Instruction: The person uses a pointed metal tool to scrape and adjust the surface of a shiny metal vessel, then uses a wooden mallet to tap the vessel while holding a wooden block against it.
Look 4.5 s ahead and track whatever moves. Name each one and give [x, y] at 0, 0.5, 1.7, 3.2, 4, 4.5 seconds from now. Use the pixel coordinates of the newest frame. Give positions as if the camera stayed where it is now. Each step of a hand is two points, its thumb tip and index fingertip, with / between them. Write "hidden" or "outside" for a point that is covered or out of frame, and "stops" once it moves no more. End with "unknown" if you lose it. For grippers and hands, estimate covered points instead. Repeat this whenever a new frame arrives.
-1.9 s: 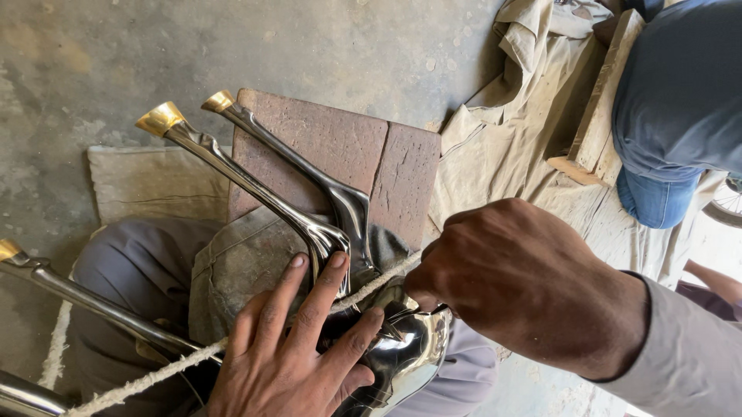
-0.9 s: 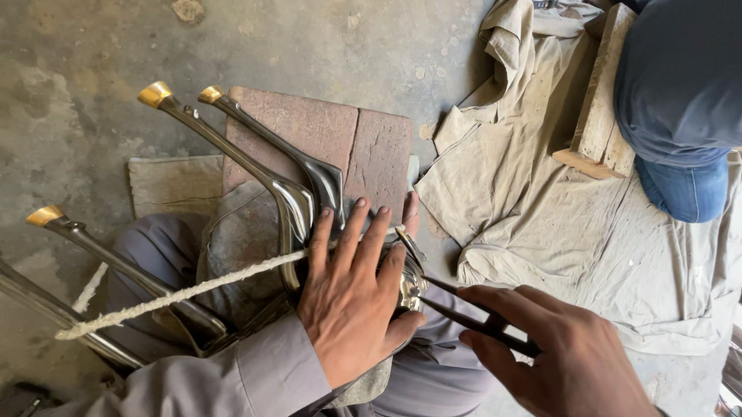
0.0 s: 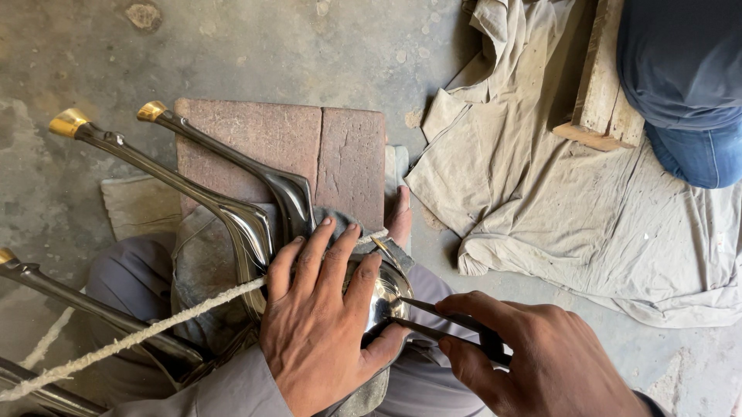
shiny metal deer figurine with gold hooves and tied rope: [269, 359] [264, 363] [255, 364] [252, 379] [261, 375] [260, 375]
dark pointed metal divider compass: [458, 328] [453, 331] [442, 320] [439, 356] [439, 334] [454, 310]
left hand: [401, 331]/[368, 255] [404, 343]/[363, 254] [399, 326]/[354, 255] [398, 377]/[354, 251] [402, 382]/[364, 254] [413, 380]/[367, 255]
right hand: [459, 352]/[446, 315] [451, 358]/[443, 316] [463, 345]/[444, 301] [460, 384]/[431, 366] [472, 372]/[436, 344] [492, 324]/[441, 312]

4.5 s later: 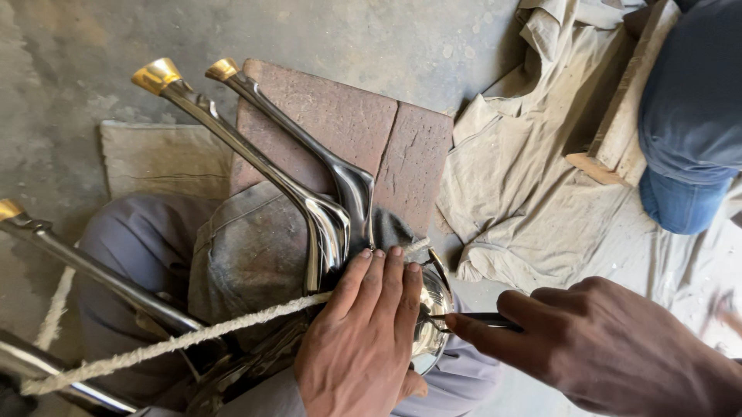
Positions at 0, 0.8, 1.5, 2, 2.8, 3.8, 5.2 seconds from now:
shiny metal deer figurine with gold hooves and tied rope: [284, 365] [288, 368] [289, 368] [299, 365] [297, 365] [291, 375] [304, 343]
dark pointed metal divider compass: [478, 321] [483, 365] [472, 344] [501, 357] [486, 353] [485, 325] [494, 339]
left hand: [437, 386]/[409, 257] [425, 394]/[403, 274] [421, 392]/[404, 259] [438, 363]/[420, 259] [430, 358]/[419, 266] [418, 379]/[417, 272] [396, 303]/[385, 249]
right hand: [516, 341]/[464, 321] [481, 349]/[465, 365] [455, 347]/[447, 354] [522, 387]/[501, 333] [469, 376]/[457, 323] [496, 338]/[459, 319] [496, 353]/[494, 305]

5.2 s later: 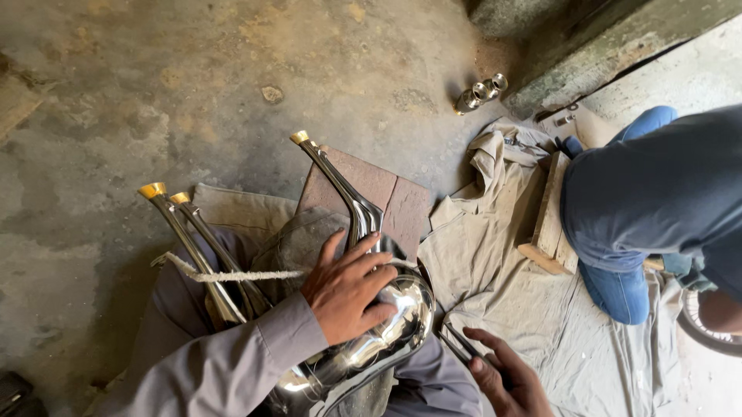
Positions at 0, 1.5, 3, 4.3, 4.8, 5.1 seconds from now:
dark pointed metal divider compass: [466, 350] [448, 305] [425, 304] [427, 290] [417, 292] [416, 292]
left hand: [394, 310]/[387, 273] [402, 363]/[403, 315] [391, 360]/[388, 317] [363, 270]/[368, 247] [384, 293]/[369, 250] [382, 293]/[369, 251]
right hand: [467, 354]/[465, 328] [439, 316]/[432, 301] [444, 283]/[424, 291] [422, 305]/[422, 270] [415, 310]/[405, 271] [416, 309]/[404, 280]

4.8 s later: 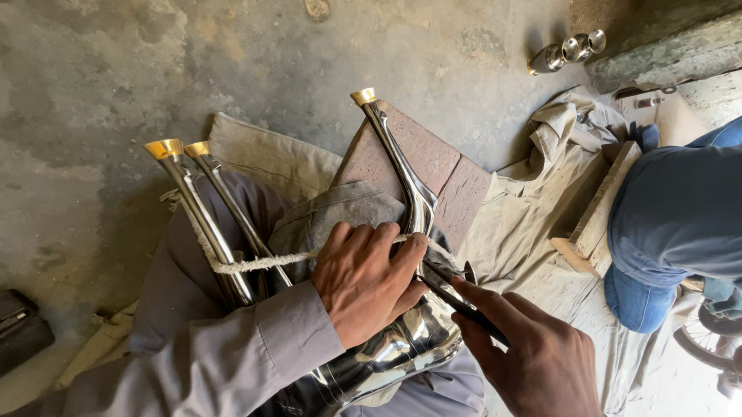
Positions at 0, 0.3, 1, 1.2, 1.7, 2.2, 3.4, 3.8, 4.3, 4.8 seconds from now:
shiny metal deer figurine with gold hooves and tied rope: [354, 347] [355, 350] [359, 345] [360, 350] [359, 354] [354, 340] [374, 291] [403, 267] [406, 276] [408, 282]
dark pointed metal divider compass: [464, 301] [462, 300] [466, 294] [439, 292] [463, 309] [489, 314] [353, 376] [440, 368] [425, 396] outside
left hand: [422, 290]/[414, 238] [421, 291]/[415, 240] [411, 302]/[416, 244] [407, 300]/[415, 246] [402, 280]/[413, 251] [392, 268]/[407, 250] [284, 372]/[296, 277] [359, 356]/[329, 285] [349, 368]/[364, 329] [393, 385]/[363, 336]
right hand: [457, 321]/[454, 273] [458, 320]/[450, 283] [462, 312]/[450, 280] [472, 332]/[452, 295] [499, 326]/[474, 317] [506, 338]/[499, 313] [307, 364]/[374, 353] [399, 353]/[450, 358] [409, 408]/[431, 388] outside/[437, 399]

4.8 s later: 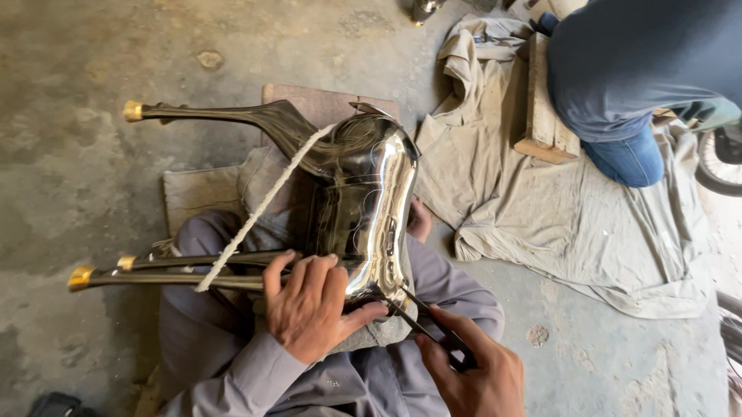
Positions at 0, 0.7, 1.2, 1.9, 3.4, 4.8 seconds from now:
dark pointed metal divider compass: [438, 332] [425, 318] [416, 318] [388, 312] [430, 308] [430, 335]
left hand: [385, 308]/[338, 278] [387, 302]/[334, 282] [385, 302]/[334, 282] [371, 321]/[340, 280] [367, 327]/[343, 274] [381, 317]/[340, 267]
right hand: [423, 343]/[435, 305] [413, 336]/[420, 301] [407, 335]/[413, 300] [404, 347]/[399, 306] [455, 324]/[414, 294] [425, 355]/[417, 310]

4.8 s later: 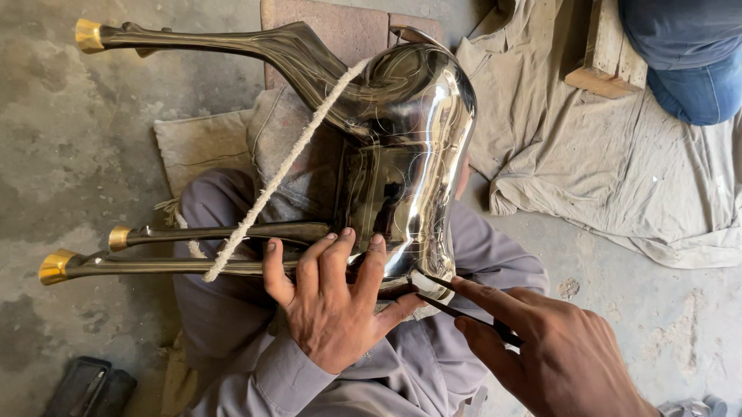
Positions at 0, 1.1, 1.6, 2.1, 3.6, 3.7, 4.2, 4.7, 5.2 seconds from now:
shiny metal deer figurine with gold hooves and tied rope: [388, 183] [384, 181] [391, 174] [399, 171] [398, 179] [399, 179] [397, 176] [395, 173] [394, 170]
dark pointed metal divider compass: [475, 310] [454, 278] [517, 304] [453, 344] [410, 322] [409, 320] [421, 319] [416, 337] [472, 317]
left hand: [424, 296]/[373, 238] [406, 309]/[371, 238] [352, 300]/[373, 232] [404, 302]/[409, 243] [380, 307]/[407, 237] [379, 307]/[410, 238] [380, 306]/[406, 232] [385, 308]/[378, 232] [412, 291]/[368, 229]
right hand: [471, 333]/[460, 281] [477, 289]/[452, 270] [504, 325]/[527, 284] [435, 353]/[463, 331] [396, 344]/[423, 320] [397, 344]/[424, 317] [415, 341]/[433, 335] [418, 354]/[410, 332] [457, 331]/[471, 284]

